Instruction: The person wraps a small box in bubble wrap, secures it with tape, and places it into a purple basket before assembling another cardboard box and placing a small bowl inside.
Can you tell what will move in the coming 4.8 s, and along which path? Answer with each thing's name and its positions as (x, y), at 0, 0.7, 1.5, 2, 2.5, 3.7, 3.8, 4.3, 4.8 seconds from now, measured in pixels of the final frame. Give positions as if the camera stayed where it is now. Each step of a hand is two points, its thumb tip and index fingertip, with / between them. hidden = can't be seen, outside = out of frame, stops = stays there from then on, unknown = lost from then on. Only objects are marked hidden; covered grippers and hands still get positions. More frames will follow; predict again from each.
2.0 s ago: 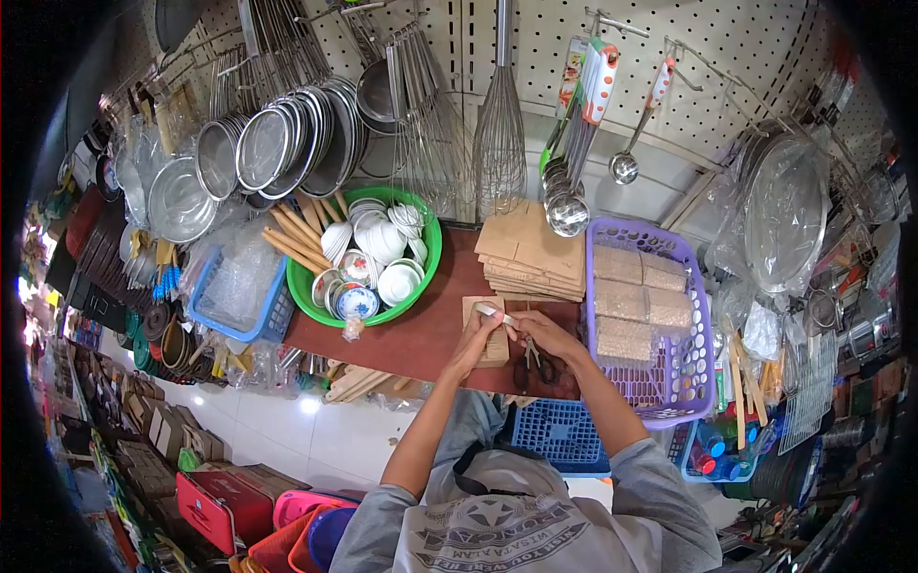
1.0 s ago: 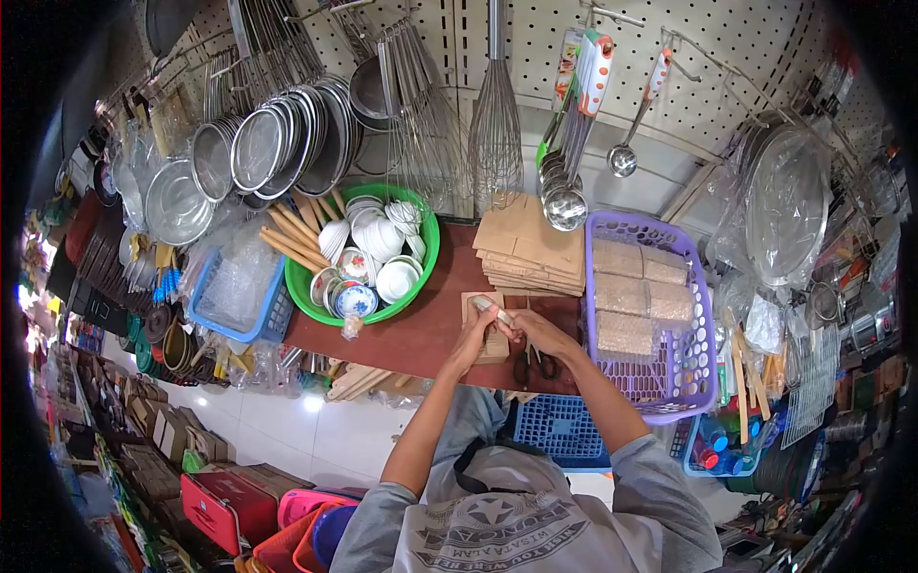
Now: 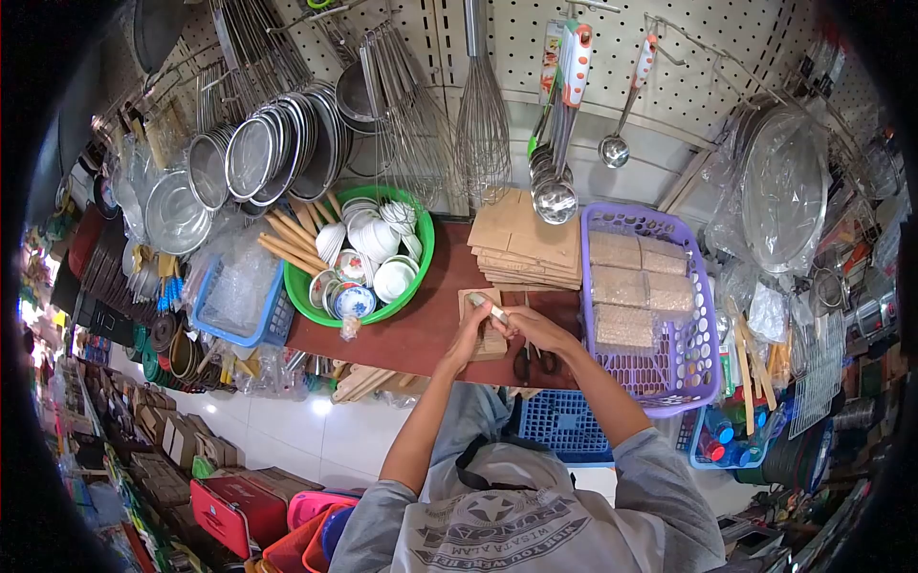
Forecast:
roll of clear tape: (488, 307) (488, 306) (488, 307) (490, 308) (493, 309) (493, 305) (489, 310) (477, 318) (474, 320)
left hand: (487, 304)/(492, 302) (484, 302)/(492, 303) (484, 301)/(492, 303) (484, 301)/(495, 309) (485, 295)/(499, 307) (489, 308)/(489, 292) (489, 323)/(490, 298) (487, 334)/(459, 296) (485, 336)/(459, 316)
right hand: (502, 317)/(507, 331) (506, 322)/(500, 335) (505, 322)/(503, 336) (504, 329)/(491, 330) (513, 324)/(511, 312) (518, 303)/(520, 296) (515, 303)/(516, 297) (501, 303)/(498, 303) (498, 304)/(494, 309)

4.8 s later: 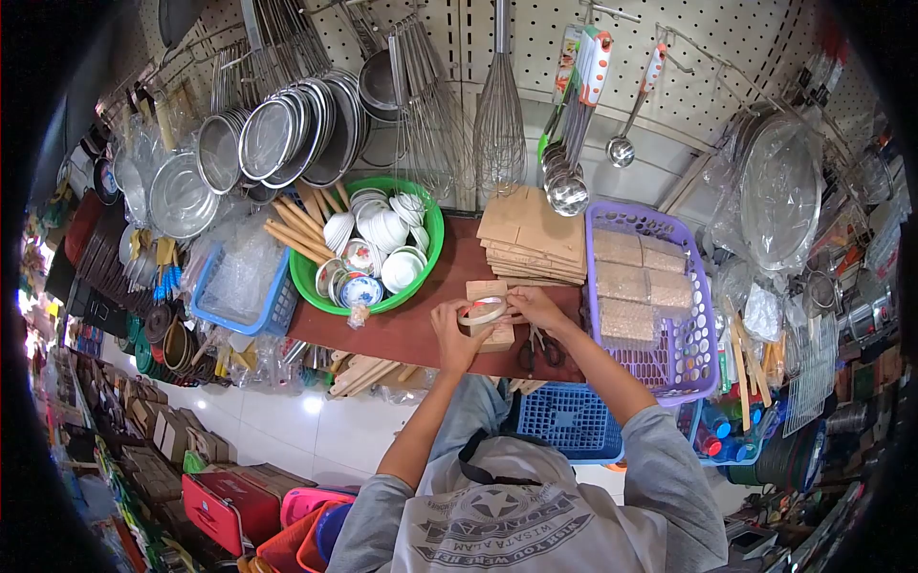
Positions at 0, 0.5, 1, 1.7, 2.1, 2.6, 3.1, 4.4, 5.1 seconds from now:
black-handled scissors: (536, 340) (536, 340) (536, 340) (536, 340) (536, 340) (536, 340) (536, 340) (529, 346) (501, 281)
left hand: (493, 327)/(468, 306) (485, 318)/(460, 310) (492, 329)/(466, 294) (489, 327)/(470, 293) stops
right hand: (505, 296)/(501, 302) (503, 299)/(500, 307) (499, 302)/(497, 309) (498, 301)/(497, 309) (498, 304)/(500, 309) (497, 304)/(501, 308) (499, 306)/(512, 295) (515, 365)/(533, 366) (501, 305)/(510, 287)

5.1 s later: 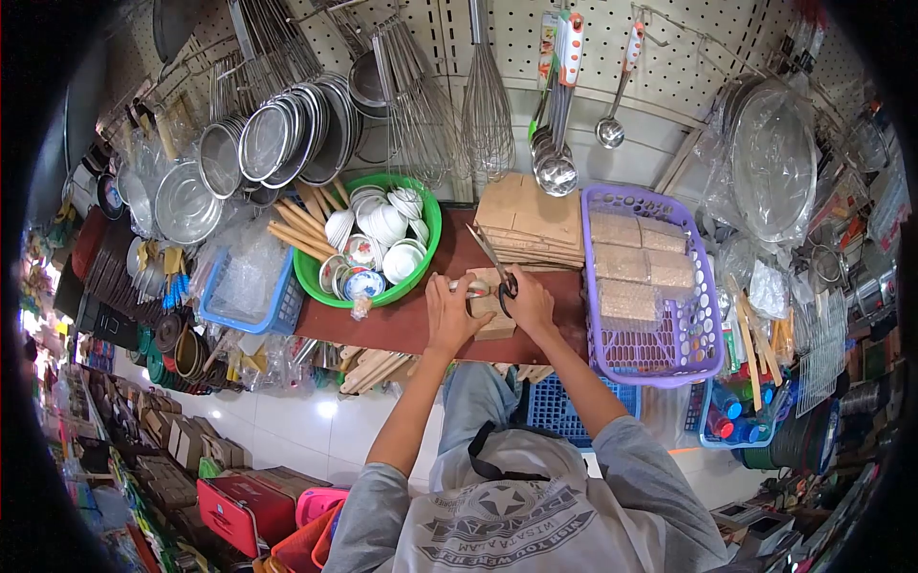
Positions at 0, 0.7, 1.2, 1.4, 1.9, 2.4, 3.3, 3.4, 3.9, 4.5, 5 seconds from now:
roll of clear tape: (469, 288) (462, 287) (461, 288) (461, 289) (462, 287) (460, 288) (449, 286) (446, 287) (448, 301) stops
black-handled scissors: (499, 266) (501, 269) (510, 303) (509, 320) (502, 334) (490, 326) (493, 335) (496, 335) (544, 307) (530, 308) (538, 323)
left hand: (489, 313)/(471, 274) (486, 315)/(468, 275) (477, 313)/(462, 275) (476, 312)/(460, 277) (475, 313)/(459, 277) (474, 314)/(457, 277) (474, 315)/(452, 278) (473, 313)/(449, 277) (479, 315)/(449, 292) (477, 314)/(457, 276) (478, 314)/(470, 283)
right hand: (500, 291)/(509, 273) (496, 291)/(509, 278) (498, 308)/(509, 321) (499, 322)/(509, 340) (493, 337)/(497, 356) (478, 324)/(480, 346) (474, 340)/(483, 352) (479, 346)/(490, 355) (543, 332)/(559, 328) (533, 319)/(537, 310) (491, 293)/(510, 288)

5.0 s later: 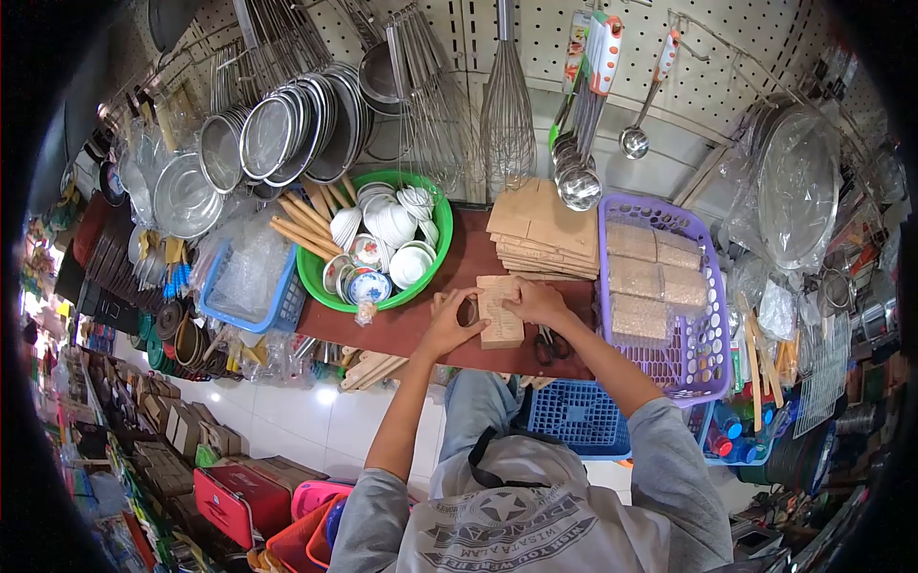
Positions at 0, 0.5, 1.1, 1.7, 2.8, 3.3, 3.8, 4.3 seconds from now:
left hand: (487, 325)/(480, 292) (495, 303)/(477, 291) (492, 303)/(477, 293) (492, 303)/(477, 292) (476, 329)/(473, 295) (329, 318)/(337, 315) (245, 294)/(225, 278) (229, 279)/(224, 268)
right hand: (501, 303)/(521, 298) (501, 304)/(522, 299) (504, 305)/(521, 298) (503, 305)/(519, 298) (508, 300)/(517, 294) (356, 299)/(357, 289) (254, 271)/(240, 248) (233, 249)/(240, 247)

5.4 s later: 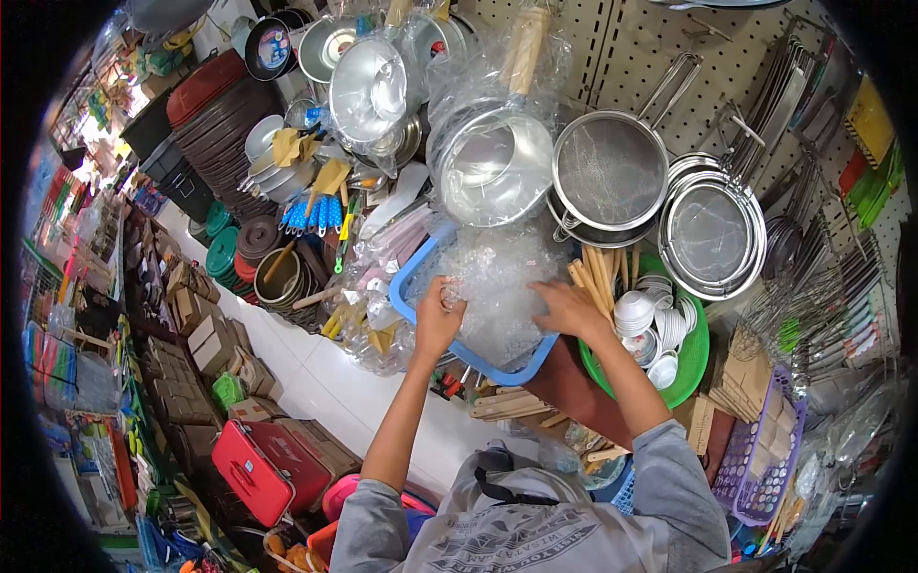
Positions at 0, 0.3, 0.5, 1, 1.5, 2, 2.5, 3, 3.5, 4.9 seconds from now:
sheet of bubble wrap: (495, 291) (497, 289) (498, 284) (498, 284) (501, 280) (505, 284) (522, 294) (617, 330) (705, 417) (698, 417)
left hand: (461, 306)/(451, 280) (466, 308)/(446, 262) (491, 327)/(489, 281) (479, 323)/(468, 298) (487, 329)/(464, 277) (470, 319)/(456, 282) (509, 342)/(503, 334) (576, 389)/(570, 383) (687, 432)/(681, 422) (684, 431)/(679, 430)
right hand: (535, 316)/(531, 282) (534, 325)/(529, 288) (527, 308)/(528, 291) (524, 293)/(536, 289) (530, 271)/(536, 262) (562, 278)/(564, 249) (580, 309)/(570, 292) (646, 363)/(636, 360) (709, 446)/(712, 418) (724, 428)/(729, 408)

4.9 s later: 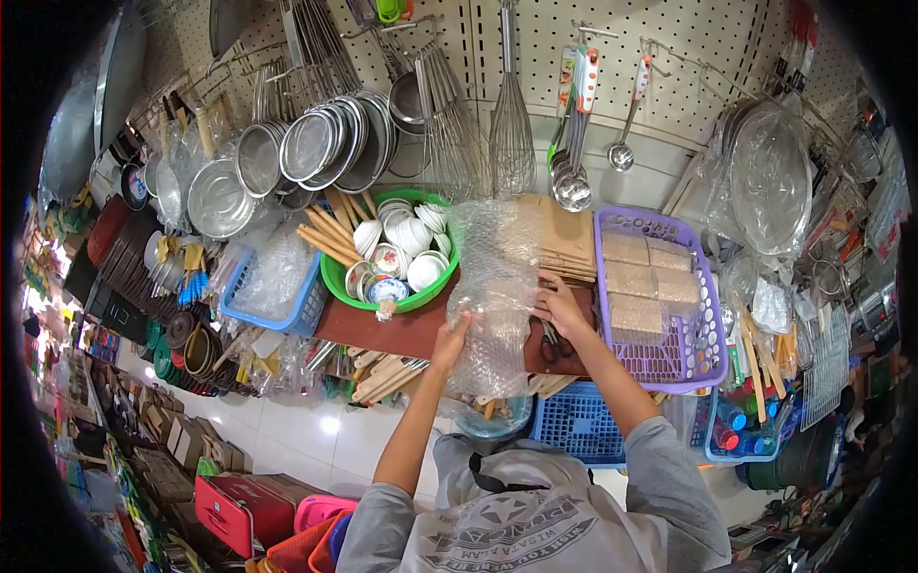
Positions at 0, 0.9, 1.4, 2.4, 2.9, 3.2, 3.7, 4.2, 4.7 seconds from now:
small brown cardboard box: (502, 318) (502, 310) (496, 314) (541, 306) (533, 332) (512, 346) (514, 332) (504, 347) (502, 347)
sheet of bubble wrap: (492, 297) (497, 294) (495, 304) (476, 317) (489, 319) (484, 324) (489, 310) stops
left hand: (469, 315)/(477, 319) (487, 328)/(479, 318) (482, 340)/(475, 324) (465, 324)/(463, 317) (484, 322)/(492, 326) (474, 330)/(472, 324) (472, 364)/(469, 339) (468, 371)/(467, 345) (468, 375)/(465, 342)
right hand: (537, 294)/(540, 274) (502, 315)/(508, 312) (500, 321)/(508, 304) (545, 315)/(540, 297) (543, 340)/(524, 320) (520, 354)/(504, 336) (520, 338)/(506, 315) (513, 352)/(489, 333) (511, 353)/(485, 334)

